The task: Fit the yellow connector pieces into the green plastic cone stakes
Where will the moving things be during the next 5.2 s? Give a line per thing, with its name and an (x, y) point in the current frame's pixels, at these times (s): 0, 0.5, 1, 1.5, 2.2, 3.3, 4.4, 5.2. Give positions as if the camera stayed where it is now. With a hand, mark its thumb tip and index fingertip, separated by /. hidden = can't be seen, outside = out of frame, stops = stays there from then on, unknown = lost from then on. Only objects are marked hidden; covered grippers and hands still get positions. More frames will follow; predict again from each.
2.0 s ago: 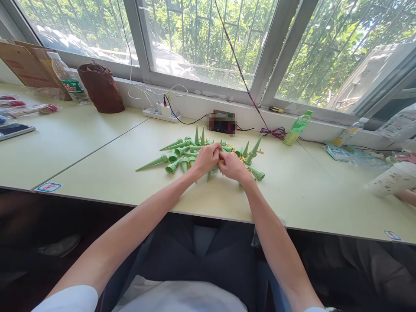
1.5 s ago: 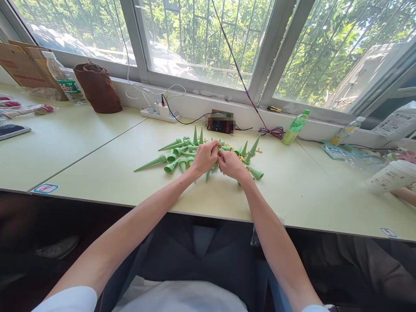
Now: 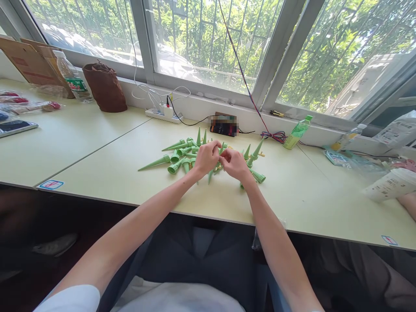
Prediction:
left hand: (216, 148)/(222, 151) (216, 148)/(222, 151) (215, 148)/(222, 150) (216, 147)/(222, 150) (217, 148)/(222, 151) (218, 150)/(224, 154) (219, 153)/(224, 158) (219, 154)/(224, 159)
right hand: (220, 158)/(221, 161) (221, 157)/(225, 165) (220, 156)/(223, 162) (220, 155)/(225, 165) (219, 157)/(224, 165) (221, 158)/(223, 166) (222, 161)/(221, 169) (222, 162)/(222, 170)

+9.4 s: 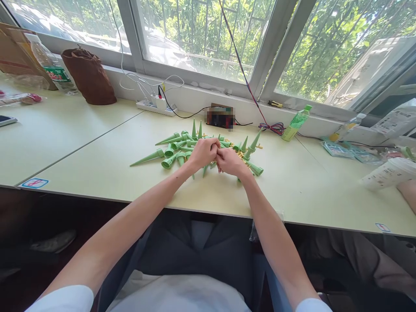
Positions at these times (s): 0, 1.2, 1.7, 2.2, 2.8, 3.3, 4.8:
small yellow connector piece: hidden (201, 179) (197, 177) (209, 153) (230, 145) (230, 149) hidden
left hand: (215, 146)/(220, 151) (210, 141)/(217, 145) (210, 140)/(217, 144) (195, 133)/(202, 131) (211, 145)/(211, 147) (212, 143)/(213, 146) (203, 149)/(200, 148)
right hand: (217, 157)/(218, 165) (205, 181)/(207, 176) (202, 180)/(204, 180) (210, 155)/(215, 158) (232, 141)/(232, 145) (231, 149)/(231, 151) (207, 154)/(204, 155)

